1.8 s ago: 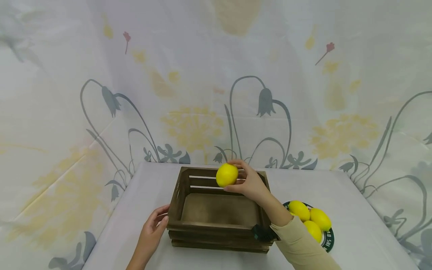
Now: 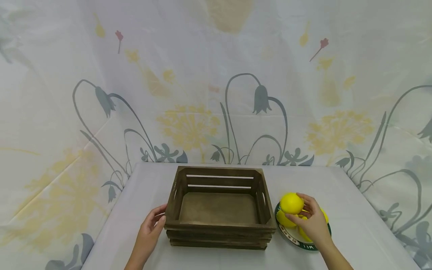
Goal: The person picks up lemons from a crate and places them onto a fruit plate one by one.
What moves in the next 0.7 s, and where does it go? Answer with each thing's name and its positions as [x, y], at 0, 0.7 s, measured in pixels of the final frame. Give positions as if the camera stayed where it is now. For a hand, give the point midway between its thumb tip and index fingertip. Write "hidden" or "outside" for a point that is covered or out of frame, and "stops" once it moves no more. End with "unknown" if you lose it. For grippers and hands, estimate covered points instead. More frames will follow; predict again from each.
yellow lemon: [292, 203] [301, 223]
right hand: [292, 202] [301, 223]

